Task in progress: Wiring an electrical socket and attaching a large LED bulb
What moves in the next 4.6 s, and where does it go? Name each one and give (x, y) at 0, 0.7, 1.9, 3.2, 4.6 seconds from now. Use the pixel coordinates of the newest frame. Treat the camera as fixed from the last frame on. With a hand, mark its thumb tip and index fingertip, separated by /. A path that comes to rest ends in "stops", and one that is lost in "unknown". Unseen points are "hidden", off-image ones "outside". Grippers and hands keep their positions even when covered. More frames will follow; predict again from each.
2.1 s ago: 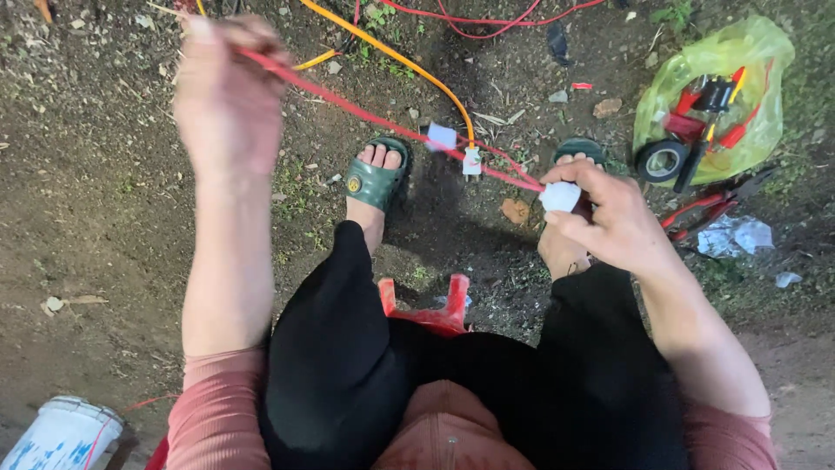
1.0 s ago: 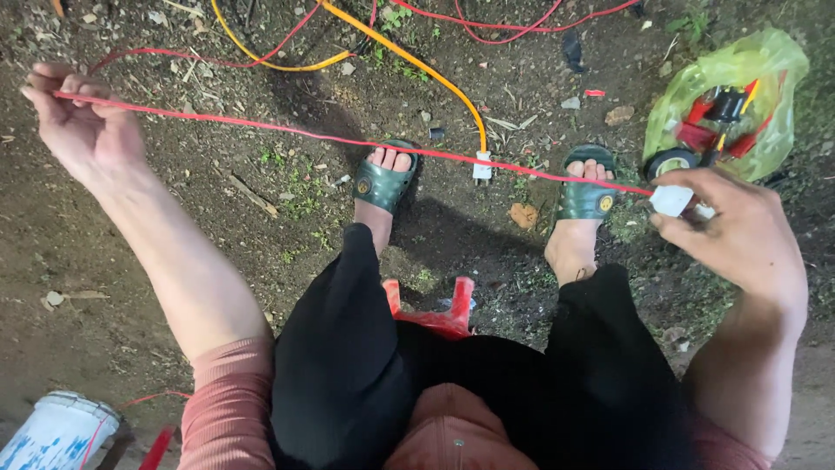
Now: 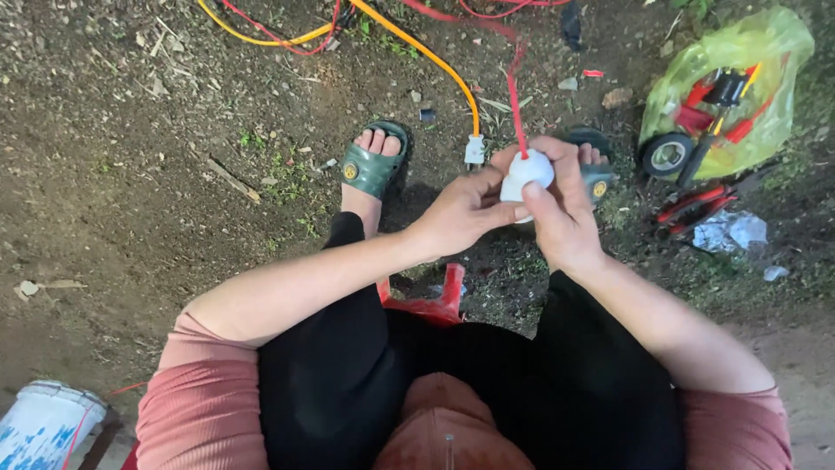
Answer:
white lamp socket: (527, 179) (519, 192) (518, 205) (515, 209) (512, 211)
left hand: (529, 210)/(529, 187) (521, 220)/(524, 176) (521, 227)/(526, 178) (519, 234)/(517, 182) (513, 232)/(515, 185)
right hand: (531, 185)/(531, 148) (539, 208)/(533, 167) (527, 227)/(538, 182) (525, 232)/(530, 190) (528, 230)/(530, 184)

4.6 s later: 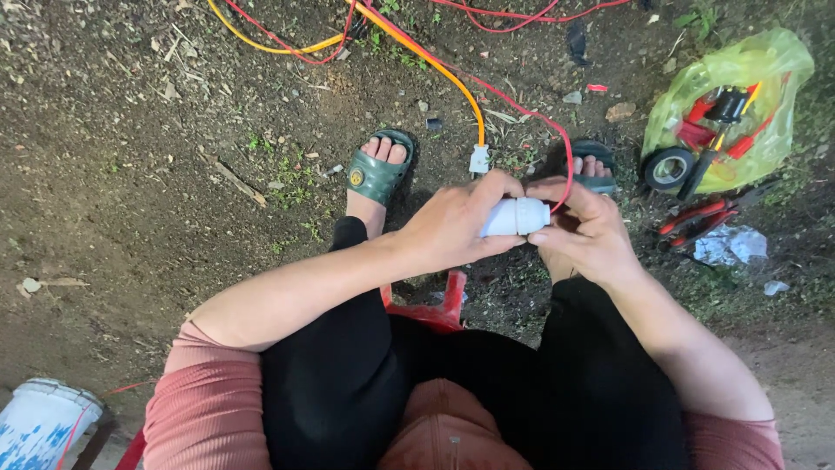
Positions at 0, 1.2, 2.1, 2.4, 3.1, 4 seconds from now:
red electrical wire: (515, 104) (515, 110) (509, 114) (510, 116) (509, 118) (503, 124)
left hand: (515, 239)/(518, 192) (522, 239)/(536, 170) (516, 243)/(536, 169) (513, 242)/(531, 171) (521, 258)/(541, 169) (519, 259)/(536, 173)
right hand: (530, 238)/(533, 192) (526, 244)/(526, 195) (526, 252)/(526, 202) (523, 259)/(524, 193) (524, 261)/(520, 210) (515, 254)/(512, 212)

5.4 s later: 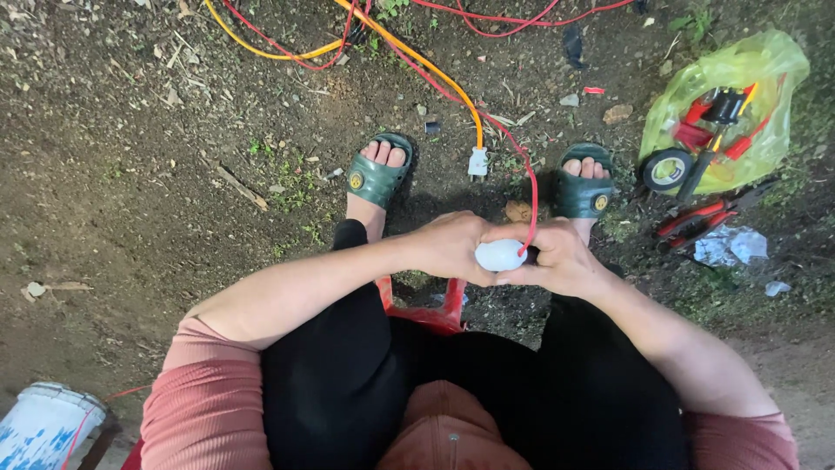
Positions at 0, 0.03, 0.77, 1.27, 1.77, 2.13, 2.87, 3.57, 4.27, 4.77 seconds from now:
white lamp socket: (501, 255) (501, 255) (524, 233) (664, 177) (615, 174) (592, 161) (512, 193) (485, 185) (466, 143) (466, 143)
red electrical wire: (496, 124) (496, 124) (453, 178) (325, 156) (307, 156) (305, 87) (352, 70) (340, 63) (319, 74) (319, 74)
black socket adapter with brass prongs: (724, 107) (724, 107) (724, 107) (724, 107) (724, 107) (724, 107) (724, 107) (724, 107) (691, 136) (543, 214)
left hand: (494, 286)/(524, 238) (494, 285)/(524, 238) (440, 137)/(457, 151) unknown
right hand: (498, 283)/(488, 239) (497, 282)/(488, 238) (510, 248)/(520, 223) (650, 182)/(674, 166) (595, 188)/(613, 158) (570, 172)/(593, 148) (511, 209)/(523, 168) (534, 190)/(537, 163) (666, 139)/(684, 134) (544, 240)/(555, 195)

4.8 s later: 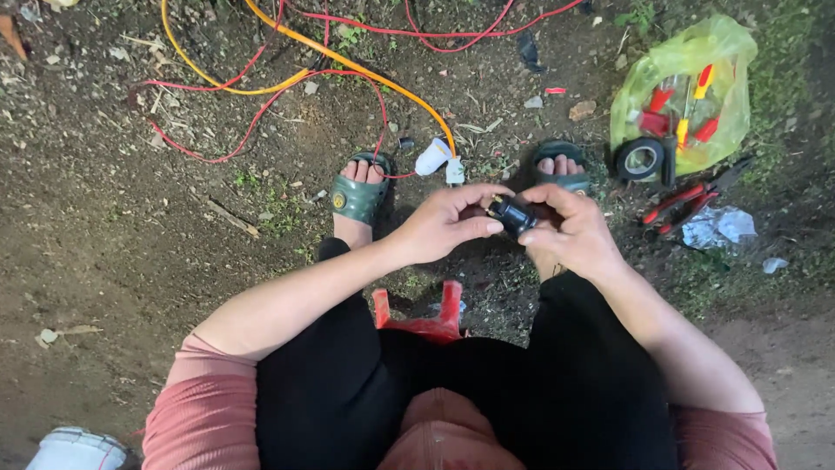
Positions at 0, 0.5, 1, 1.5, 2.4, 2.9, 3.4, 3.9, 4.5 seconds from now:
black socket adapter with brass prongs: (511, 215) (510, 214) (510, 215) (503, 211) (493, 233) (495, 236) stops
left hand: (500, 227)/(510, 192) (500, 227)/(511, 185) (498, 223)/(506, 182) (501, 230)/(509, 187) (503, 251)/(513, 215) (501, 252)/(515, 217) stops
right hand: (518, 241)/(524, 196) (520, 236)/(522, 200) (516, 243)/(522, 203) (506, 240)/(514, 199) (515, 228)/(520, 213) (520, 231)/(518, 227) (510, 244)/(516, 239) stops

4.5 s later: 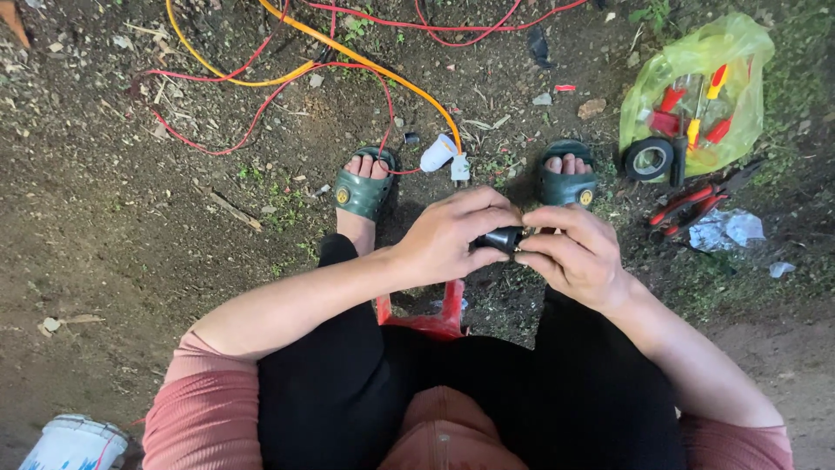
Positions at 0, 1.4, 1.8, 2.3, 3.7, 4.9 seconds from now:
black socket adapter with brass prongs: (500, 240) (502, 244) (502, 246) (502, 242) (488, 236) (654, 148)
left hand: (510, 256)/(522, 223) (509, 259)/(522, 227) (508, 261)/(521, 229) (510, 258)/(521, 223) (495, 256)/(512, 188) (410, 158)/(424, 102)
right hand: (516, 252)/(522, 243) (530, 238)/(530, 233) (530, 243)/(533, 233) (527, 252)/(526, 249) (503, 253)/(507, 231) unknown

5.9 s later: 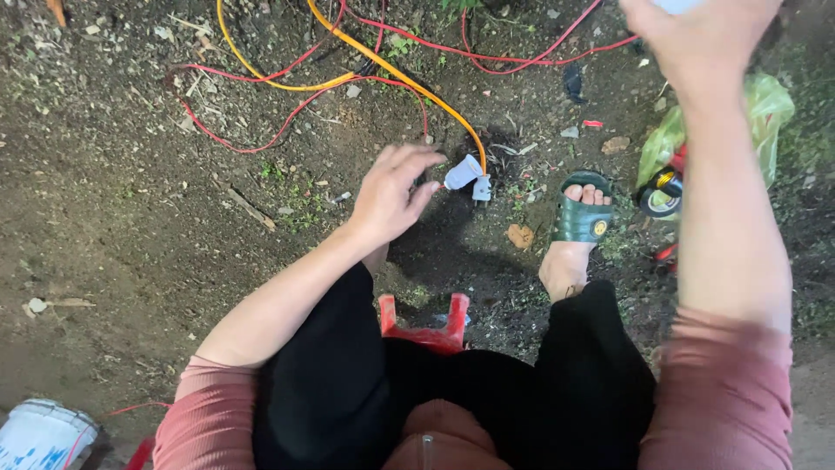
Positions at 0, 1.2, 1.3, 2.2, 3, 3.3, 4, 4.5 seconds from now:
white lamp socket: (462, 172) (431, 150) (438, 156) (450, 172) (464, 197) (460, 220) (449, 234) (438, 237)
red electrical wire: (294, 114) (311, 108) (312, 113) (319, 105) (316, 112) (314, 110) (316, 109) (299, 148)
large white LED bulb: hidden (594, 86) (594, 71) (566, 50) (554, 210) (545, 230) (541, 246) (535, 257)
left hand: (437, 184)/(444, 160) (426, 172)/(441, 125) (427, 178)/(447, 124) (465, 198)/(462, 163) (466, 211)/(489, 174) (477, 249)/(476, 207) (463, 260)/(460, 237) (449, 261)/(442, 230)

